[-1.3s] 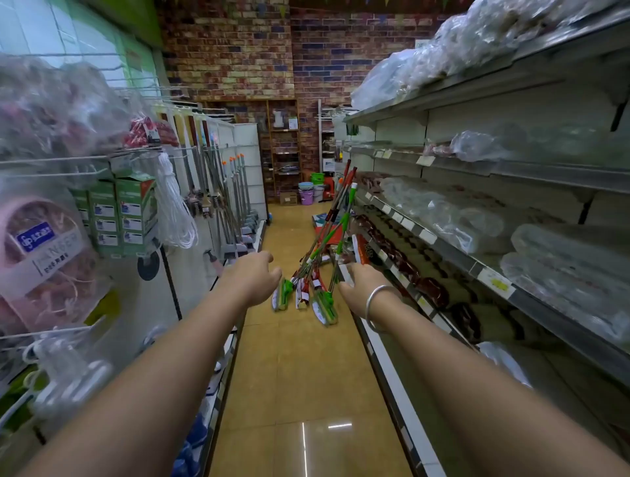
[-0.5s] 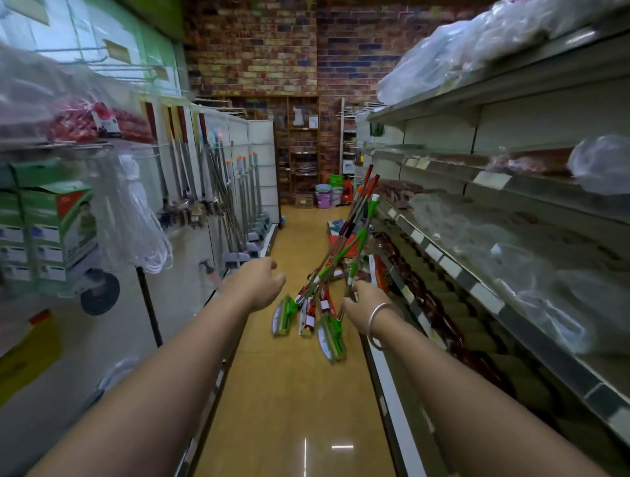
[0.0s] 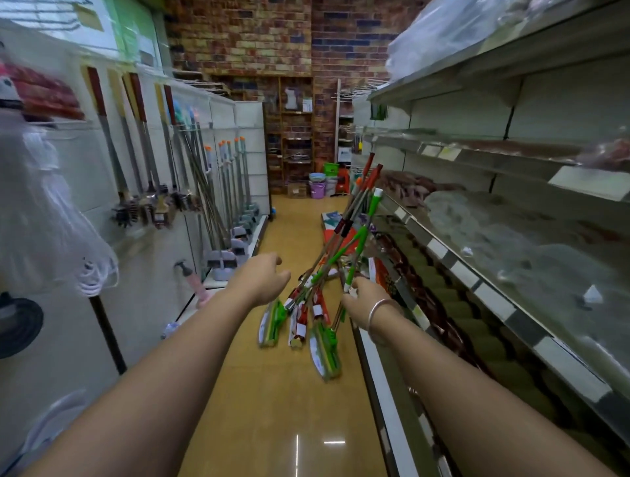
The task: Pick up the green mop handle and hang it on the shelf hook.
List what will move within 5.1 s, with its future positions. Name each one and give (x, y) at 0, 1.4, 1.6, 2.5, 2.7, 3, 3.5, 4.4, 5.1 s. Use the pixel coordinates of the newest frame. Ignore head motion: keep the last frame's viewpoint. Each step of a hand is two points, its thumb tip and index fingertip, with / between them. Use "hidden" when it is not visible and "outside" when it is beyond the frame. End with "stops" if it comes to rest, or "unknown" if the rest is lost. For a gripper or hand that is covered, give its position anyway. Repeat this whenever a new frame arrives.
green sponge mop with white cap: (350, 277) (350, 277) (350, 277) (361, 273) (360, 274) (358, 279) (343, 275) (306, 236) (272, 226)
left hand: (289, 267)/(278, 258) (347, 191)/(344, 193) (354, 192)/(351, 195) (373, 211)/(373, 213) (374, 216)/(374, 217) (369, 223)/(370, 220) (349, 224)/(347, 220) (311, 182)/(309, 183) (277, 184)/(274, 183)
right hand: (344, 292)/(347, 293) (365, 198)/(367, 200) (367, 197)/(368, 198) (370, 201)/(376, 204) (371, 201)/(377, 204) (368, 202)/(376, 204) (345, 198)/(352, 199) (301, 169)/(307, 172) (269, 160)/(275, 166)

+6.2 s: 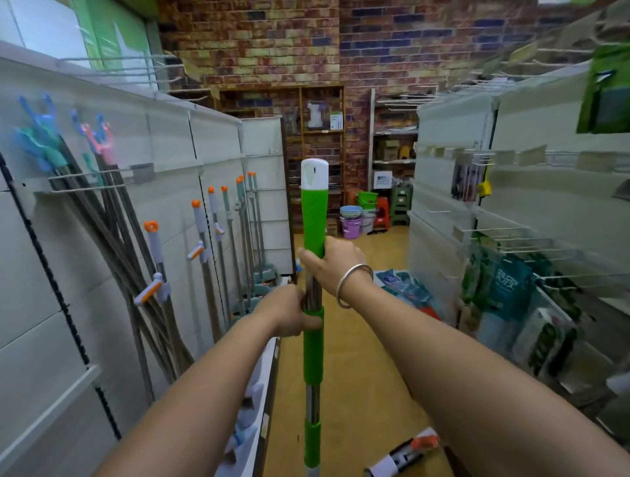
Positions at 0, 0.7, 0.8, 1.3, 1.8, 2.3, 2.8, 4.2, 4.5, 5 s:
green sponge mop with white cap: (313, 349) (321, 264) (326, 259) (341, 234) (368, 213) (388, 199) (413, 185) (438, 159) (440, 160) (446, 157)
left hand: (318, 320)/(309, 315) (320, 247)/(320, 244) (324, 240)/(325, 239) (340, 213)/(341, 211) (364, 197)/(364, 196) (381, 185)/(381, 184) (402, 169)/(402, 170) (421, 139)/(421, 141) (424, 140)/(422, 141) (431, 137)/(427, 139)
right hand: (298, 247)/(316, 261) (309, 205)/(319, 212) (316, 201)/(326, 208) (333, 178)/(340, 185) (360, 170)/(365, 176) (378, 163)/(382, 167) (403, 148)/(404, 153) (423, 116)/(421, 122) (425, 118)/(423, 122) (430, 115)/(429, 120)

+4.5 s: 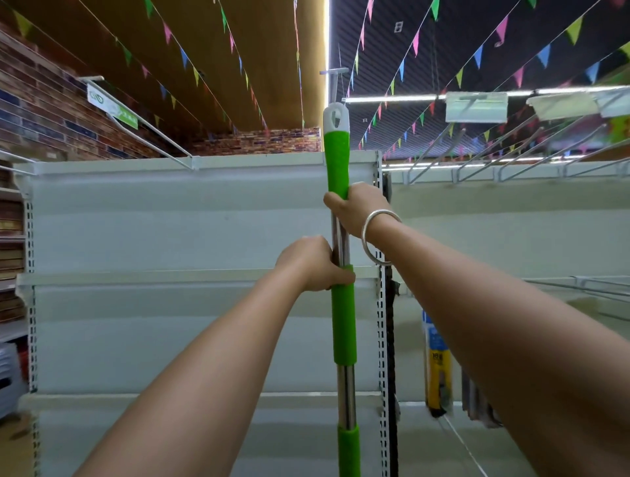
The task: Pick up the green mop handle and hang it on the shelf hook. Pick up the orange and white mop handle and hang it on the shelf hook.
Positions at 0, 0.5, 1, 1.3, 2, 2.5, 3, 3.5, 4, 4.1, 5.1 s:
green sponge mop with white cap: (344, 325) (335, 311) (335, 312) (338, 310) (334, 320) (333, 381) stops
left hand: (351, 273)/(331, 278) (342, 262)/(325, 266) (340, 266)/(329, 271) (343, 264)/(331, 266) (334, 265)/(324, 270) (348, 326)/(329, 330) (607, 446)/(560, 449) unknown
right hand: (328, 195)/(346, 210) (324, 190)/(338, 204) (322, 210)/(333, 222) (324, 212)/(333, 223) (338, 247)/(342, 261) (378, 325)/(384, 337) outside unknown

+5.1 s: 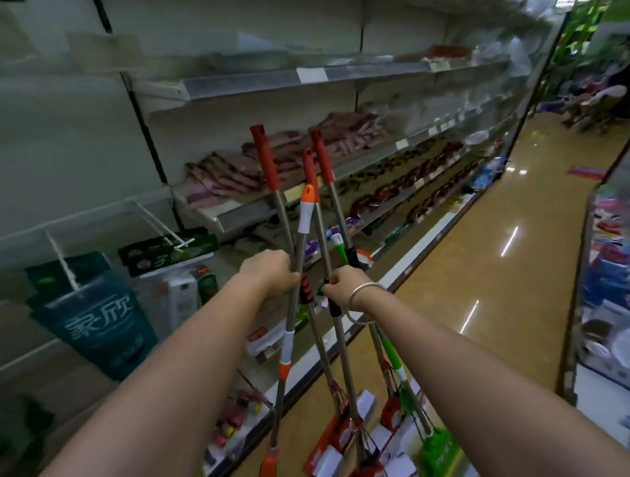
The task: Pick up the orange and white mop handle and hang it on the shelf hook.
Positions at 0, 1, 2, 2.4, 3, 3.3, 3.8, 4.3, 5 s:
orange and white mop: (287, 344) (288, 335) (162, 397) outside hidden hidden hidden hidden hidden
left hand: (299, 272)/(288, 279) (300, 291)/(294, 287) (150, 371)/(128, 360) outside unknown
right hand: (321, 285)/(329, 294) (291, 257)/(296, 252) (96, 344)/(101, 321) unknown

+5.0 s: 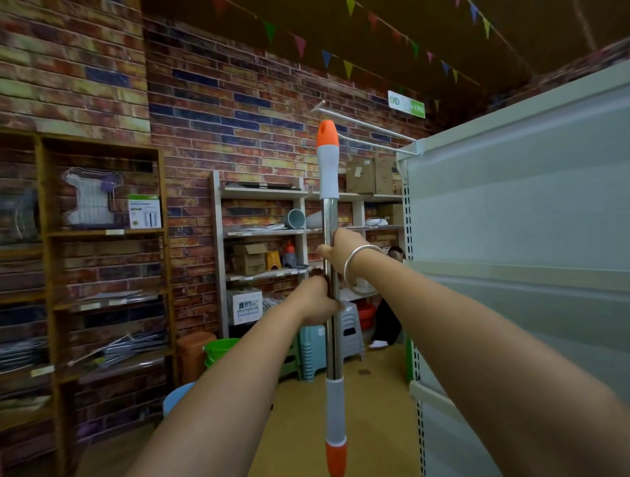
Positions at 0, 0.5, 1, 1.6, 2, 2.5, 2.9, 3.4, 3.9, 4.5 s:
orange and white mop: (334, 329) (330, 306) (342, 303) (361, 300) (394, 299) (416, 297) (414, 304) (420, 350) (435, 396) (435, 396)
left hand: (346, 303)/(341, 293) (338, 282)/(338, 277) (349, 279)/(348, 276) (368, 279)/(368, 274) (399, 280)/(401, 275) (423, 276)/(423, 281) (415, 281)/(417, 289) (420, 346)/(410, 341) (455, 462)/(435, 461) unknown
right hand: (321, 249)/(328, 255) (316, 234)/(325, 238) (329, 230)/(337, 232) (352, 231)/(357, 234) (386, 238)/(390, 243) (403, 237)/(410, 242) (405, 247)/(412, 248) (433, 330)/(441, 330) (498, 446)/(507, 438) unknown

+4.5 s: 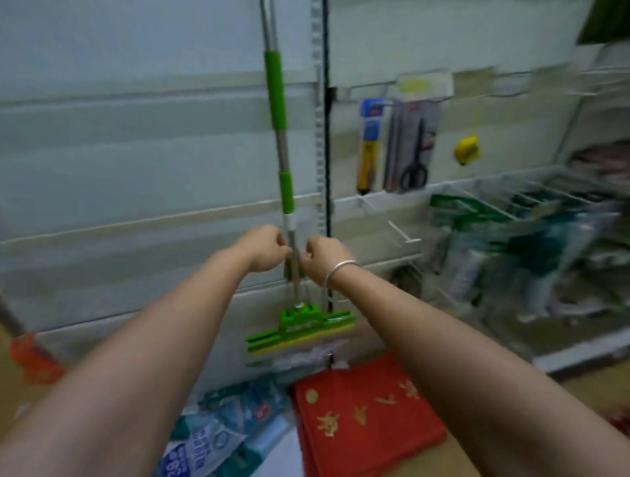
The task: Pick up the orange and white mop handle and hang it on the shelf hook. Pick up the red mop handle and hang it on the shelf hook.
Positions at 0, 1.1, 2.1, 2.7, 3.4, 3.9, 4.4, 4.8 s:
red-handled mop with black grip: hidden outside outside outside outside outside (555, 254) (444, 263)
left hand: (289, 249)/(282, 255) outside outside outside outside outside outside (546, 222)/(513, 216)
right hand: (302, 251)/(308, 253) outside outside outside outside outside outside (533, 311)/(535, 297)

